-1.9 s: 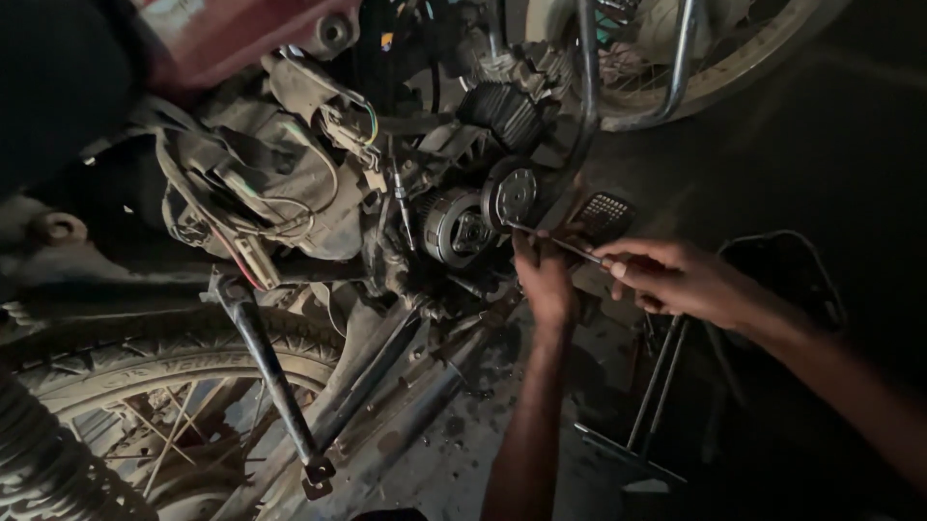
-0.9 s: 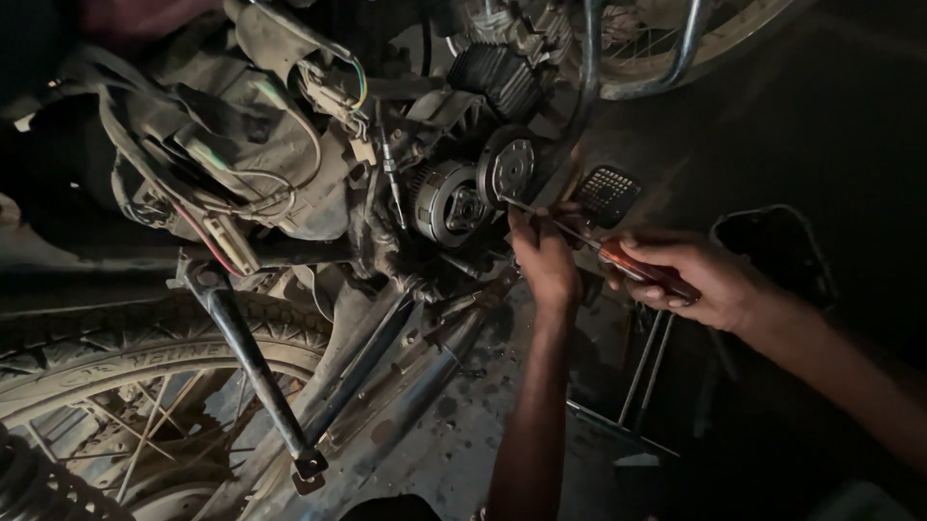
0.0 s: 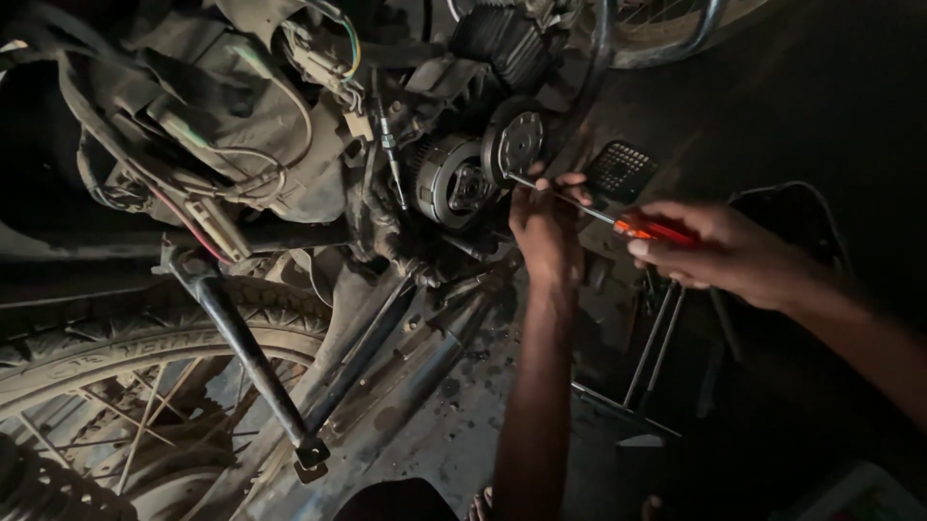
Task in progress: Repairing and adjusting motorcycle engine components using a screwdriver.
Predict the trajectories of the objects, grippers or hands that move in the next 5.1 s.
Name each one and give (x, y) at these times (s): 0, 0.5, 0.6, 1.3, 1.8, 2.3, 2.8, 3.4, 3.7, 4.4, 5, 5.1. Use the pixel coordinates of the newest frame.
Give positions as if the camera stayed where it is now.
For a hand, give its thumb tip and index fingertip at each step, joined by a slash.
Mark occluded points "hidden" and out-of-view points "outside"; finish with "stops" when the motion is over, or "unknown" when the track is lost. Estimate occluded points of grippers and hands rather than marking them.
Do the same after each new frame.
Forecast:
red-handled screwdriver: (611, 221) (616, 225) (618, 223) (624, 226) (609, 218) (606, 228) (606, 222) (613, 204) (604, 203) (625, 212) (651, 194) (645, 190)
left hand: (543, 181)/(543, 164) (543, 180)/(548, 163) (544, 178)/(550, 162) (524, 170)/(536, 159) (514, 180)/(529, 156) (519, 183)/(526, 159) (522, 179)/(529, 153) (518, 177)/(525, 155) (541, 179)/(560, 159) (552, 170)/(573, 153) (616, 170)/(635, 188) (617, 169)/(637, 189)
right hand: (628, 250)/(624, 231) (647, 234)/(623, 246) (648, 236)/(633, 245) (646, 234)/(631, 260) (628, 226)/(634, 261) (622, 249)/(654, 272) (631, 228)/(647, 273) (641, 236)/(688, 218) (626, 229)/(665, 212) (674, 265)/(681, 217) (706, 226)/(687, 199) (698, 220)/(679, 195)

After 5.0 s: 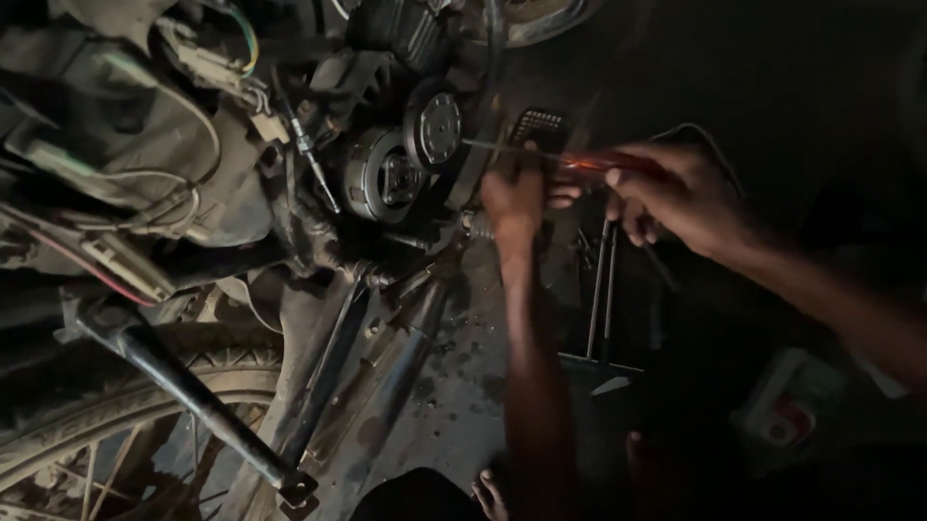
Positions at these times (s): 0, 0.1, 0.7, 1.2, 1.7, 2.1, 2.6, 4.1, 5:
left hand: (529, 144)/(550, 158) (530, 143)/(552, 158) (529, 144)/(551, 152) (535, 148)/(556, 157) (485, 164)/(445, 163) (485, 168)/(445, 149) (488, 137)/(498, 122) (467, 131)/(494, 106) (455, 135)/(472, 115)
right hand: (619, 178)/(598, 157) (611, 173)/(590, 155) (614, 159)/(598, 174) (590, 174)/(579, 178) (594, 195)/(604, 182) (612, 189)/(599, 160) (586, 200)/(592, 137) (625, 123)/(566, 146) (600, 182)/(587, 160)

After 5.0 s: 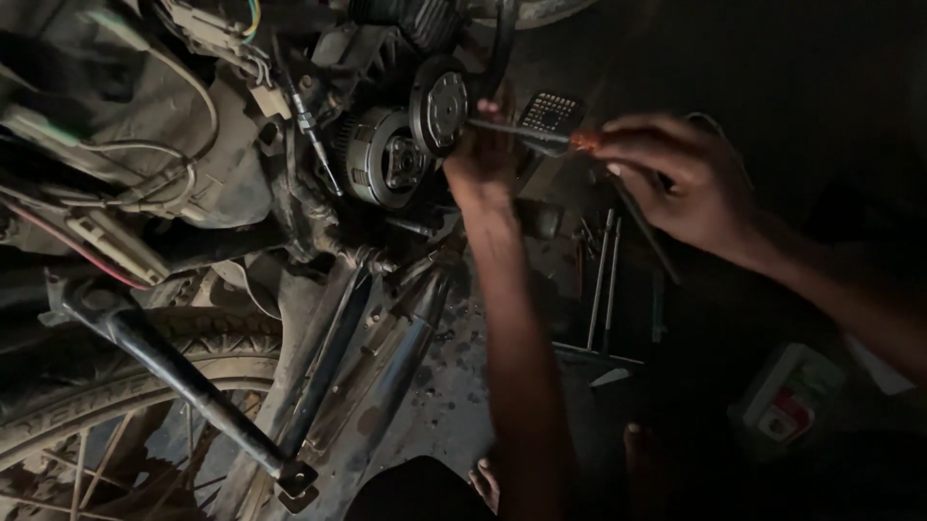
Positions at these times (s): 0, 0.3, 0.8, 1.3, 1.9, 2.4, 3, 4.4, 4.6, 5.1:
red-handled screwdriver: (571, 140) (583, 102) (578, 97) (583, 96) (584, 102) (581, 106) (581, 108) (571, 118) (570, 121) (564, 123)
left hand: (457, 126)/(476, 105) (460, 127)/(472, 108) (465, 127)/(470, 112) (464, 127)/(468, 117) (495, 106)/(489, 92) (506, 107)/(495, 96) (503, 106)/(494, 95) (472, 133)/(471, 114) (473, 134)/(468, 121) (474, 133)/(454, 113)
right hand: (614, 178)/(601, 155) (637, 138)/(629, 109) (626, 119)/(619, 96) (634, 122)/(625, 99) (635, 127)/(628, 109) (632, 137)/(626, 116) (636, 122)/(625, 104) (599, 155)/(599, 133) (608, 152)/(605, 123) (607, 152)/(630, 123)

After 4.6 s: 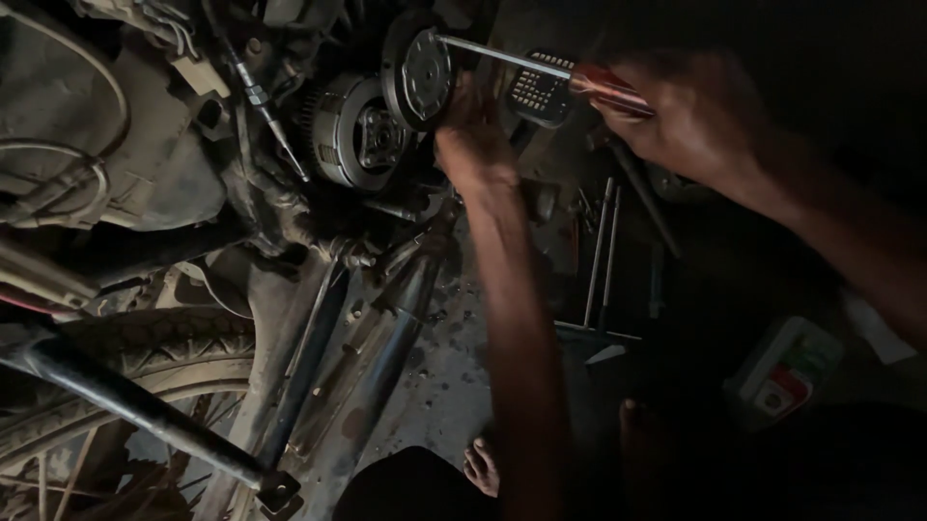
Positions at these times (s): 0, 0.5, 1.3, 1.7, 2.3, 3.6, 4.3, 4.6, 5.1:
red-handled screwdriver: (565, 74) (558, 77) (559, 63) (562, 54) (556, 53) (549, 56) (564, 62) (601, 46) (574, 61)
left hand: (459, 93)/(453, 79) (460, 92)/(436, 71) (465, 61)/(475, 45) (477, 42)/(479, 28) (481, 41)/(483, 28) (457, 45)/(458, 30) (450, 41)/(455, 35) (440, 39)/(449, 30) (451, 35)/(459, 19)
right hand: (607, 108)/(603, 75) (605, 109)/(631, 74) (584, 97)/(598, 53) (600, 107)/(634, 32) (618, 96)/(634, 55) (608, 92)/(605, 50) (626, 103)/(627, 64) (663, 102)/(666, 59) (649, 111)/(647, 69)

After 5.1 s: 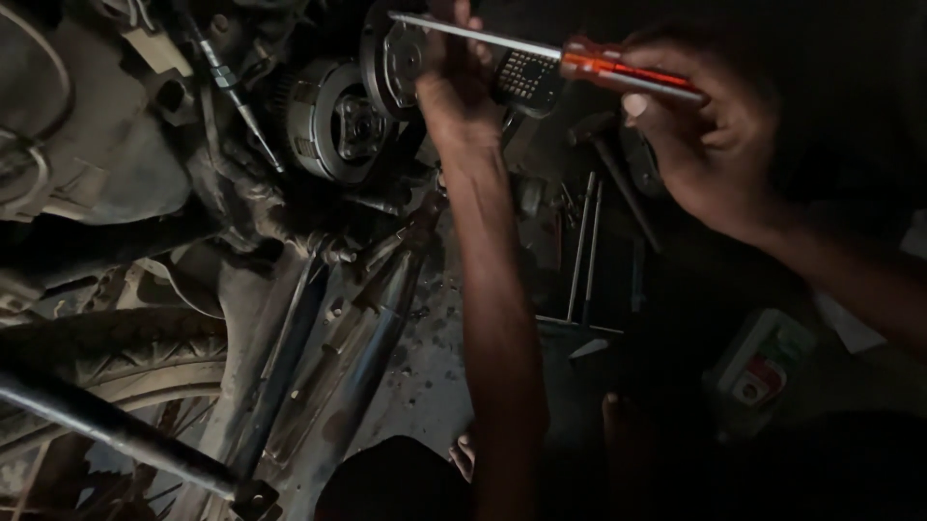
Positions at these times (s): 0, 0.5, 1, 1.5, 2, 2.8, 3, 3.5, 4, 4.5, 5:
red-handled screwdriver: (559, 55) (553, 64) (543, 68) (538, 71) (531, 74) (526, 76) (523, 78) (521, 79) (520, 71) (532, 66) (513, 58)
left hand: (430, 28)/(438, 11) (430, 24)/outside (425, 21)/outside (408, 37)/outside (387, 46)/(391, 7) (454, 61)/(470, 32) (454, 65)/(467, 35) (450, 66)/(466, 41) (461, 66)/(474, 37) (461, 54)/(457, 6) (466, 47)/(470, 22)
right hand: (633, 107)/(631, 65) (627, 111)/(628, 72) (623, 117)/(621, 76) (619, 95)/(607, 65) (619, 80)/(590, 101) (577, 126)/(577, 67) (582, 123)/(581, 67) (580, 128)/(575, 66) (614, 93)/(574, 67) (622, 95)/(611, 87) (594, 117)/(613, 28)

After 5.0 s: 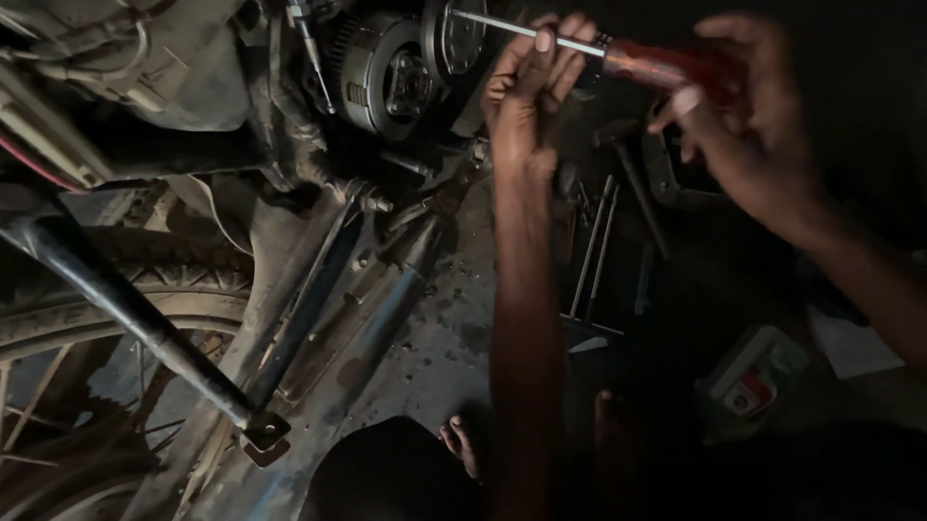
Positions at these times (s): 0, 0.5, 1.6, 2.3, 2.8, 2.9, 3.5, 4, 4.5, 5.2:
red-handled screwdriver: (601, 54) (601, 58) (598, 62) (604, 59) (617, 61) (620, 61) (627, 66) (599, 90) (598, 86) (573, 103)
left hand: (544, 41)/(549, 19) (540, 34)/(544, 40) (531, 34)/(535, 8) (460, 36)/(466, 5) (459, 27)/(469, 10) (467, 30)/(480, 16) (478, 54)/(472, 29) (503, 69)/(492, 43) (507, 62)/(503, 44) (524, 92)/(529, 76)
right hand: (672, 118)/(701, 39) (663, 119)/(672, 78) (690, 87)/(663, 77) (668, 116)/(669, 82) (688, 106)/(681, 65) (694, 104)/(691, 66) (700, 106)/(696, 79) (671, 119)/(658, 87) (674, 114)/(657, 82) (628, 169)/(633, 103)

